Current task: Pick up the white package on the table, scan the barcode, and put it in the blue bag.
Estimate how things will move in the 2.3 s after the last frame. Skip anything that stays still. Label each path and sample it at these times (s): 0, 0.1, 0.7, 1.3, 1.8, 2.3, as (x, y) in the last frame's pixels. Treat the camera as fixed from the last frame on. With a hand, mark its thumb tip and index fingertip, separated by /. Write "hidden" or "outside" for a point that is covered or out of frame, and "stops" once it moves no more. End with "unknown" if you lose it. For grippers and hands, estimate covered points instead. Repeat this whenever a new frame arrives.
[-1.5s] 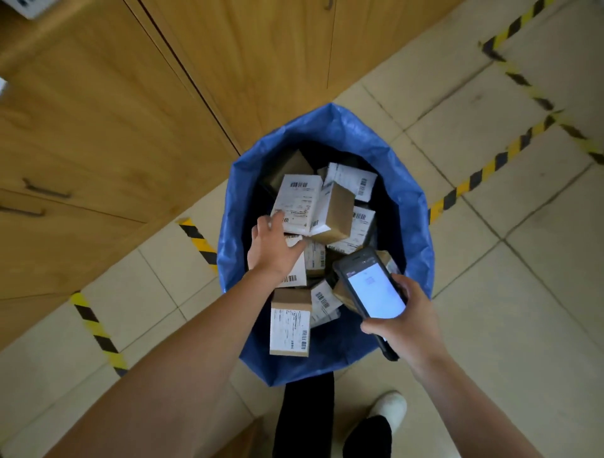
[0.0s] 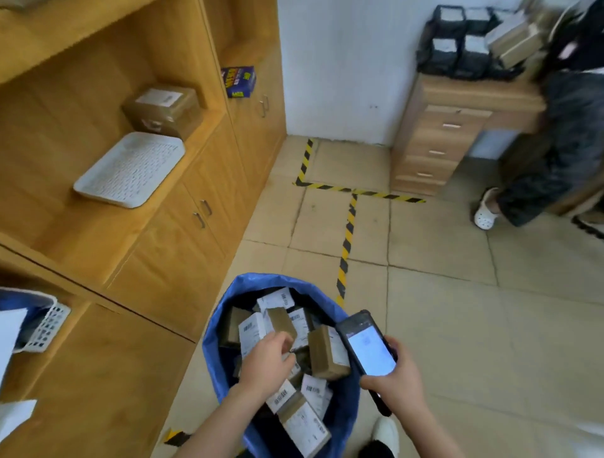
black handheld barcode scanner: (369, 352) (370, 370) outside hidden hidden hidden
left hand: (293, 350)/(293, 340) (291, 355)/(291, 347) outside unknown
right hand: (362, 385)/(377, 340) (359, 404)/(380, 357) outside unknown

